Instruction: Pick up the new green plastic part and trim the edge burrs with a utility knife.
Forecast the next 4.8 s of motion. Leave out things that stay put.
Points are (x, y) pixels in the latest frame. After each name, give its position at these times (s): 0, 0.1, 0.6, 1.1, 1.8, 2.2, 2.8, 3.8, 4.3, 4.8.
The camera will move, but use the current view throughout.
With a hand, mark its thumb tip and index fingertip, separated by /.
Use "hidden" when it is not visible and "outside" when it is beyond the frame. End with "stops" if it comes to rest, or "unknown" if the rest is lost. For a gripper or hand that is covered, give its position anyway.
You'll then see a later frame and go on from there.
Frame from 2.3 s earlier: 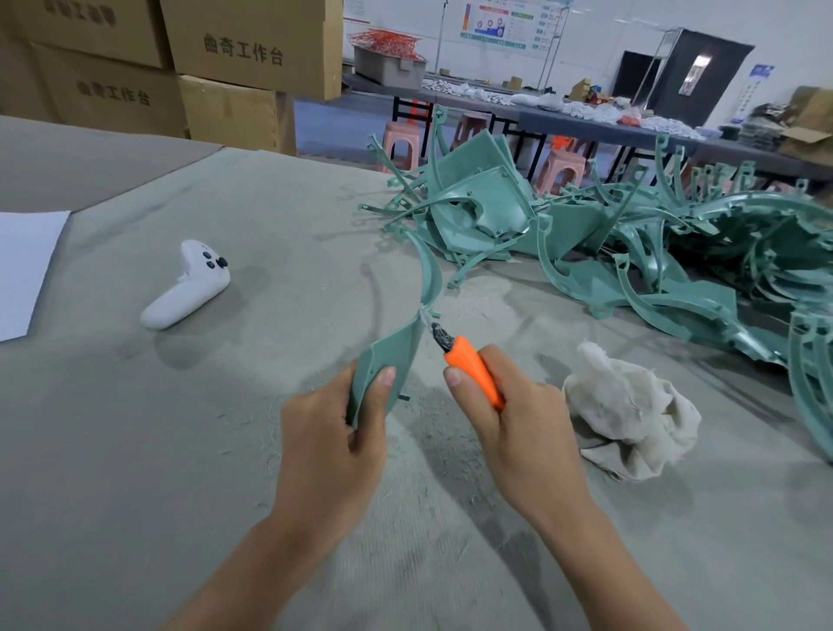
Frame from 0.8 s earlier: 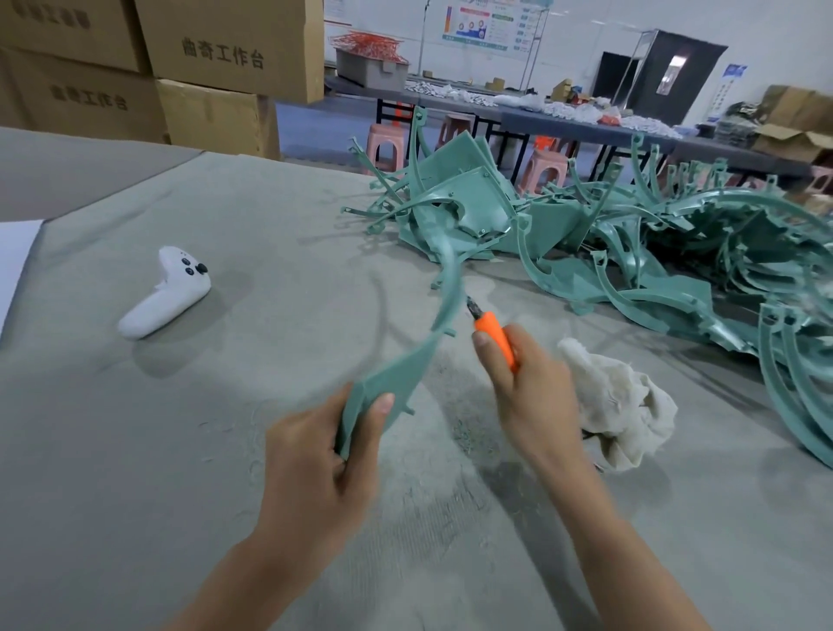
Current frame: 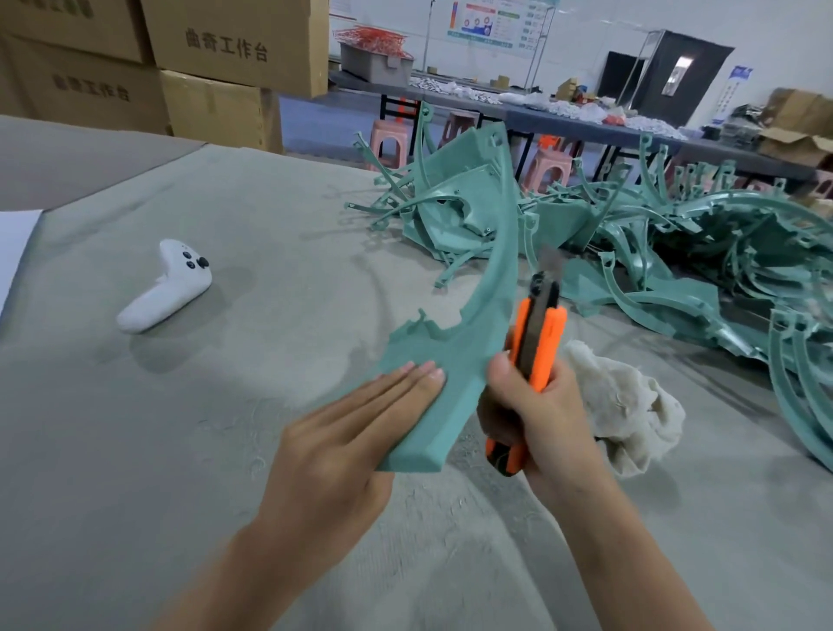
green plastic part with curved arm: (449, 358) (454, 361) (372, 324) (376, 336) (378, 334) (385, 333) (386, 337) (449, 372) (427, 361) (445, 377)
orange utility knife: (531, 364) (560, 365) (436, 402) (439, 393) (445, 395) (463, 391) (460, 385) (542, 332) (572, 333) (561, 343)
left hand: (368, 413)/(430, 353) (371, 413)/(433, 356) (340, 375)/(352, 365) (349, 388)/(365, 358) (351, 389)/(367, 344) (366, 385)/(382, 344) (367, 383)/(387, 346) (420, 395)/(428, 368) (397, 391)/(387, 403) (400, 402)/(382, 391)
right hand: (481, 361)/(494, 388) (528, 318)/(528, 351) (420, 403)/(446, 441) (419, 394)/(452, 431) (425, 391)/(453, 429) (448, 386)/(471, 427) (444, 383)/(470, 424) (531, 315)/(534, 364) (559, 317)/(558, 366) (551, 327)/(561, 379)

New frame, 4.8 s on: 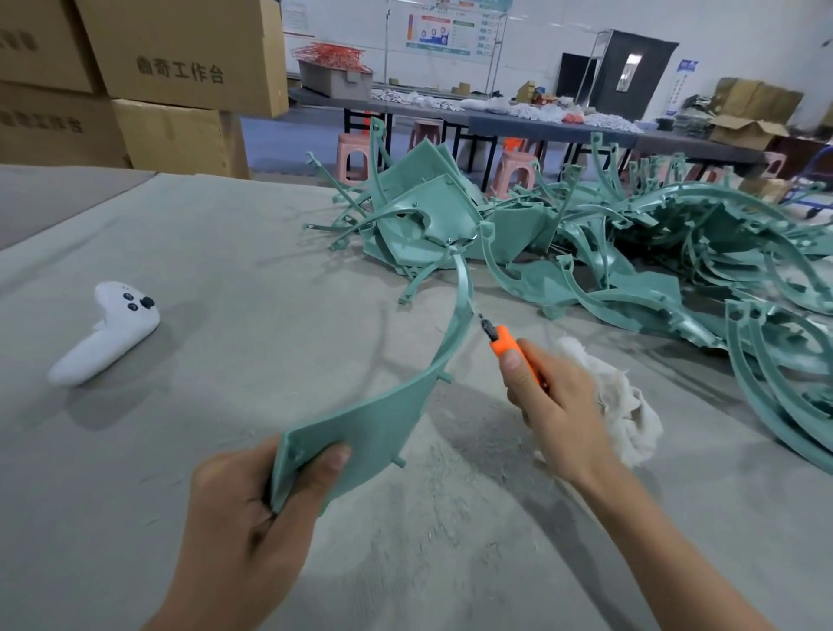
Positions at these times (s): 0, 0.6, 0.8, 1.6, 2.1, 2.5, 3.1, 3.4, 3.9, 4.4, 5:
green plastic part with curved arm: (391, 414) (398, 429) (360, 387) (321, 370) (323, 374) (336, 375) (344, 384) (350, 377) (321, 359) (295, 356) (291, 358)
orange utility knife: (517, 359) (602, 311) (558, 354) (403, 437) (405, 426) (461, 398) (481, 391) (451, 431) (435, 438) (451, 398) (440, 400)
left hand: (341, 449)/(324, 436) (354, 460)/(339, 452) (321, 418)/(306, 475) (311, 418)/(332, 388) (309, 427)/(325, 392) (295, 451)/(323, 374) (292, 435)/(350, 383) (304, 426)/(360, 385) (368, 433)/(397, 392) (331, 406)/(328, 376) (337, 415)/(329, 368)
right hand: (503, 345)/(522, 395) (597, 276)/(583, 329) (541, 298)/(536, 357) (373, 442)/(417, 476) (381, 425)/(422, 462) (441, 350)/(430, 404) (443, 350)/(443, 384) (394, 424)/(424, 448) (371, 428)/(407, 458) (439, 383)/(424, 405) (416, 396)/(423, 402)

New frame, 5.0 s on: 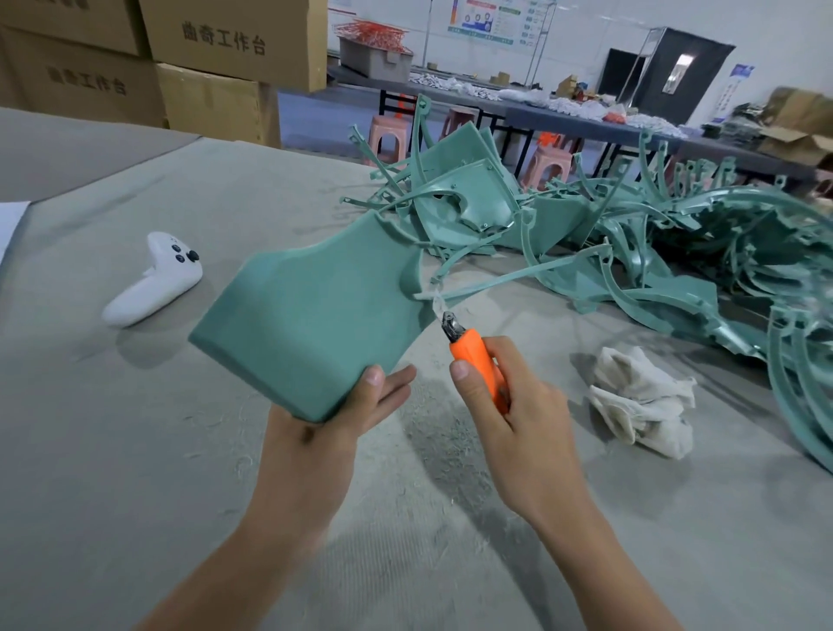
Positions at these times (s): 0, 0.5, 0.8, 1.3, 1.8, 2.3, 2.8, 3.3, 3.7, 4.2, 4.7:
green plastic part with curved arm: (341, 312) (337, 314) (337, 316) (317, 315) (361, 326) (354, 317) (373, 331) (357, 332) (353, 317) stops
orange utility knife: (479, 370) (513, 353) (542, 351) (572, 343) (607, 340) (554, 357) (532, 372) (542, 384) (486, 410) (476, 388) (474, 388)
left hand: (380, 371)/(374, 327) (378, 372)/(369, 330) (370, 371)/(367, 340) (362, 367)/(358, 337) (386, 384)/(393, 353) (388, 384)/(389, 351) (401, 391)/(402, 360) (392, 381)/(388, 352) (379, 375)/(378, 349) (378, 373)/(375, 352) (376, 373)/(383, 347)
right hand: (457, 363)/(460, 372) (496, 346)/(504, 353) (529, 337)/(545, 341) (553, 327)/(563, 336) (555, 329)/(607, 274) (525, 351)/(529, 339) (484, 356)/(480, 351) (504, 330)/(512, 401) (463, 364)/(455, 417) (460, 372)/(467, 415) (458, 372)/(470, 412)

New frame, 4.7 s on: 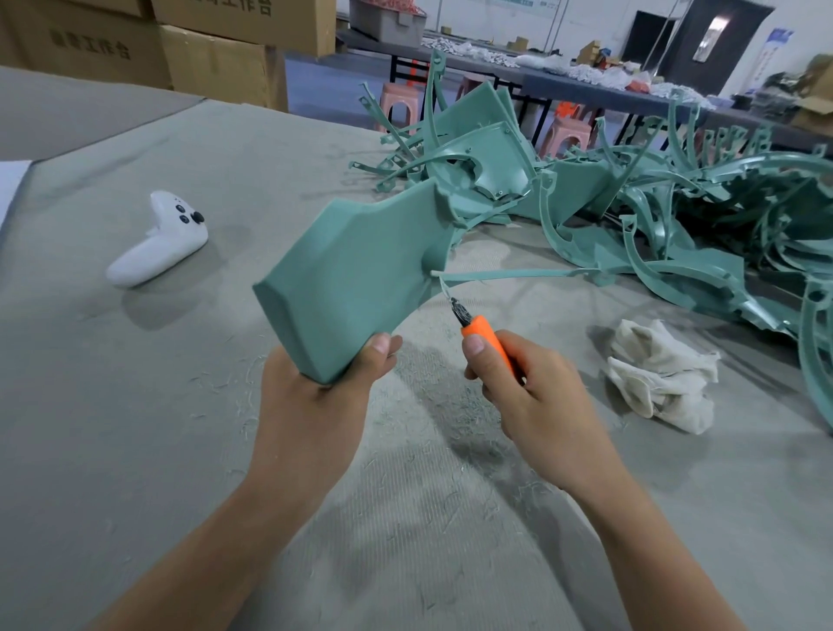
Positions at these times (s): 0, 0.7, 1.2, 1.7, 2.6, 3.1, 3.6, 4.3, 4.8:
green plastic part with curved arm: (370, 276) (366, 274) (351, 275) (386, 294) (354, 297) (386, 329) (375, 279) (395, 315) (396, 318)
orange utility knife: (489, 354) (491, 352) (600, 323) (542, 360) (582, 346) (573, 345) (579, 349) (496, 363) (503, 361)
left hand: (388, 334)/(396, 305) (388, 331)/(400, 307) (378, 332)/(377, 316) (414, 356)/(414, 331) (393, 345)/(388, 315) (396, 363)/(407, 341) (392, 319)/(392, 317) (354, 340)/(361, 269) (349, 355)/(370, 277)
right hand: (475, 335)/(484, 380) (473, 335)/(486, 380) (582, 284)/(575, 352) (483, 339)/(485, 307) (533, 307)/(536, 325) (516, 308)/(525, 321) (577, 295)/(542, 332) (500, 359)/(464, 385) (510, 358)/(478, 384)

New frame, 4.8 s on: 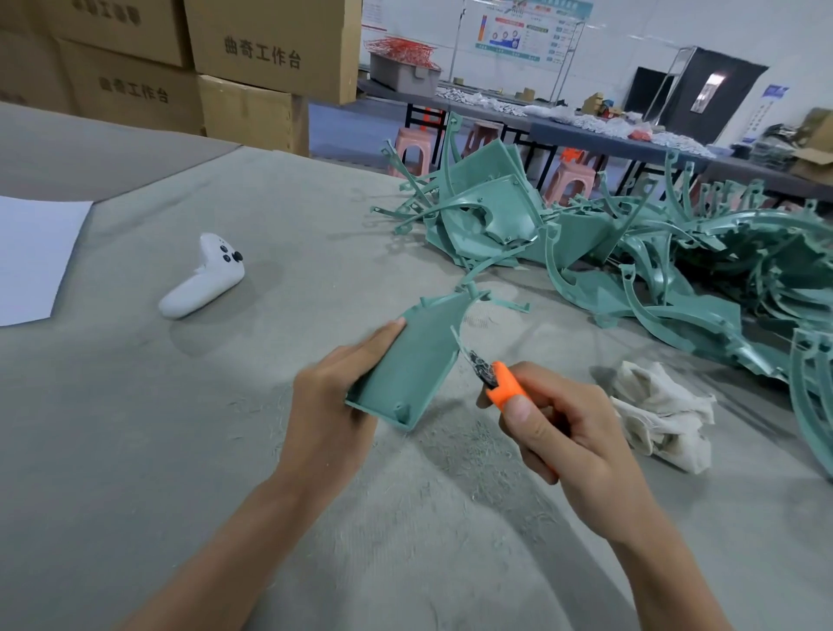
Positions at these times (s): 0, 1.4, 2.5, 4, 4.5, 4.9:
green plastic part with curved arm: (416, 354) (431, 350) (411, 329) (412, 333) (416, 329) (425, 338)
orange utility knife: (513, 397) (566, 361) (513, 380) (488, 414) (490, 414) (495, 420)
left hand: (373, 386)/(396, 318) (401, 371)/(439, 367) (381, 363)/(398, 302) (384, 368)/(401, 302) (393, 366)/(412, 306) unknown
right hand: (520, 395)/(490, 416) (561, 332)/(547, 378) (517, 366)/(474, 401) (461, 411)/(503, 441) (448, 416)/(497, 443) (446, 434)/(476, 413)

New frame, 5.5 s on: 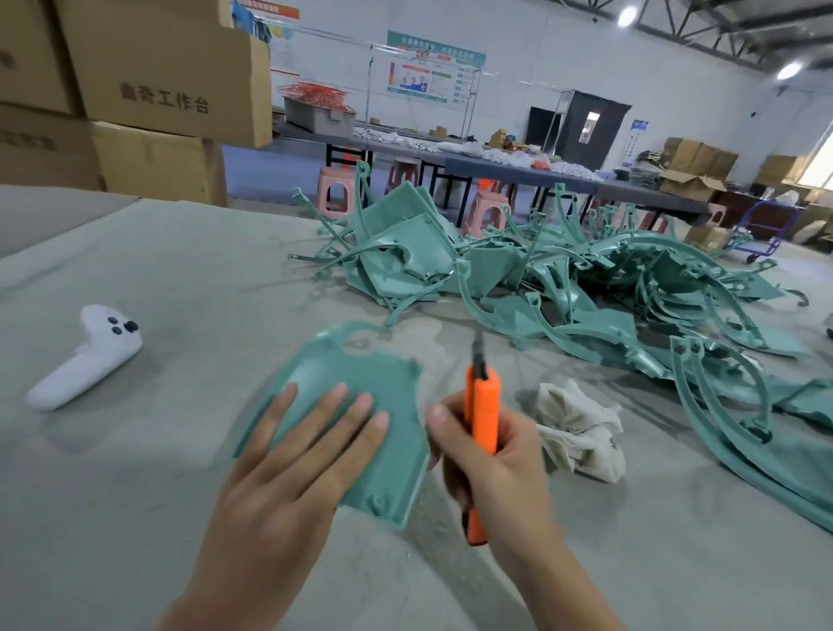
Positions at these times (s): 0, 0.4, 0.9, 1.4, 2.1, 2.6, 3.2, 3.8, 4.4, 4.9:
green plastic part with curved arm: (349, 416) (390, 410) (401, 432) (346, 385) (279, 395) (271, 419) (254, 389) (261, 384) (283, 373) (283, 371)
orange utility knife: (482, 436) (495, 430) (520, 414) (505, 423) (399, 463) (403, 455) (396, 469) (396, 471) (409, 465) (408, 456)
left hand: (343, 448)/(372, 413) (386, 482)/(416, 404) (336, 468)/(358, 535) (347, 454)/(313, 508) (333, 422)/(327, 459) (361, 445)/(358, 491) (326, 407)/(343, 451) (334, 409)/(346, 452) (345, 406)/(347, 464) (348, 401)/(351, 454)
right hand: (415, 410)/(425, 432) (433, 402)/(448, 425) (457, 408)/(466, 393) (456, 392)/(450, 393) (362, 479)/(377, 481) (348, 465)/(363, 489) (364, 469)/(411, 501) (361, 463)/(405, 496) (377, 459)/(412, 490) (375, 449)/(417, 478)

